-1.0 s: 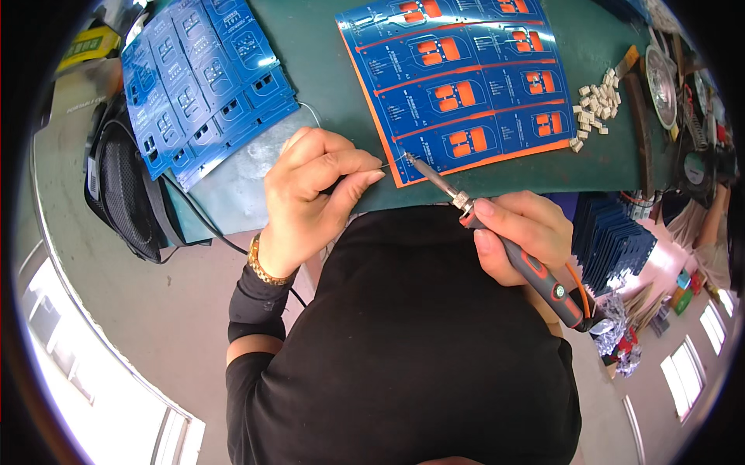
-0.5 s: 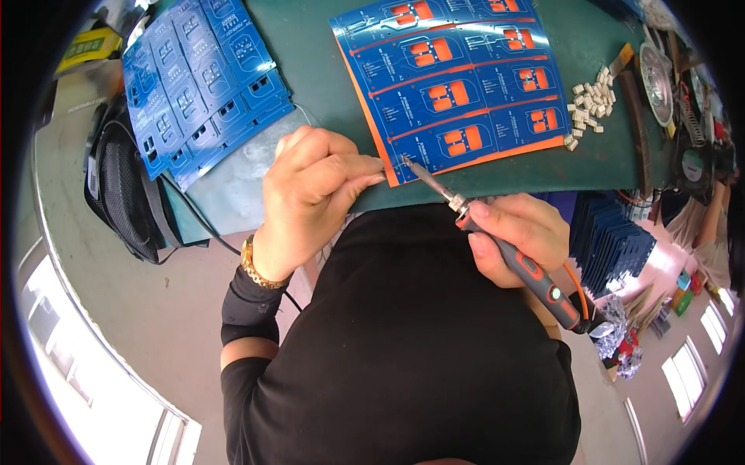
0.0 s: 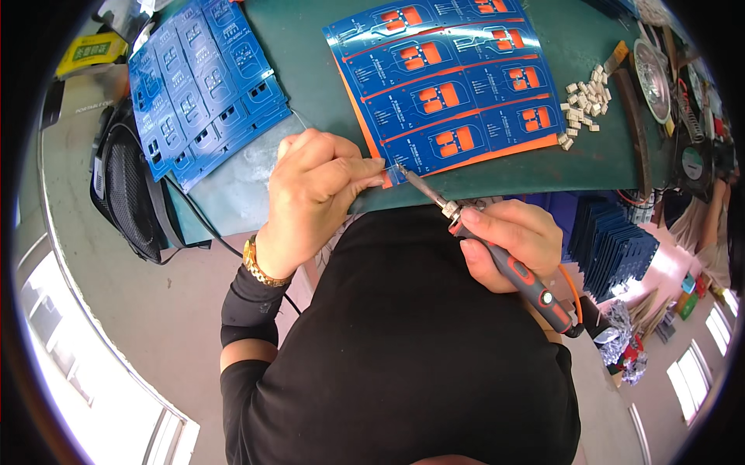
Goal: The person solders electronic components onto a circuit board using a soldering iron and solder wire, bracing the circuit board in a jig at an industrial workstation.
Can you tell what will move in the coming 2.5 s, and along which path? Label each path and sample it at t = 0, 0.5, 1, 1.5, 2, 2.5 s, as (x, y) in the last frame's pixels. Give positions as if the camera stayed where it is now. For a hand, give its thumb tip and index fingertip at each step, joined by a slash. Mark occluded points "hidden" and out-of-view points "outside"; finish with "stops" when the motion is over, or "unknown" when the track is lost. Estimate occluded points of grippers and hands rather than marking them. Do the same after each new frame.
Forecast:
gray and orange soldering iron: (498, 257) (505, 253) (522, 230) (508, 207) (535, 218) (537, 226)
thin silver solder wire: (384, 171) (360, 164) (316, 138) (206, 102) (292, 223) hidden
left hand: (371, 178)/(375, 165) (358, 178)/(352, 159) (306, 153)/(304, 149) (168, 100)/(197, 99) (265, 214)/(281, 218) (191, 213)/(186, 202)
right hand: (466, 238)/(465, 215) (472, 229)/(470, 207) (490, 220)/(503, 186) (478, 192)/(487, 155) (506, 201)/(523, 172) (515, 208)/(528, 183)

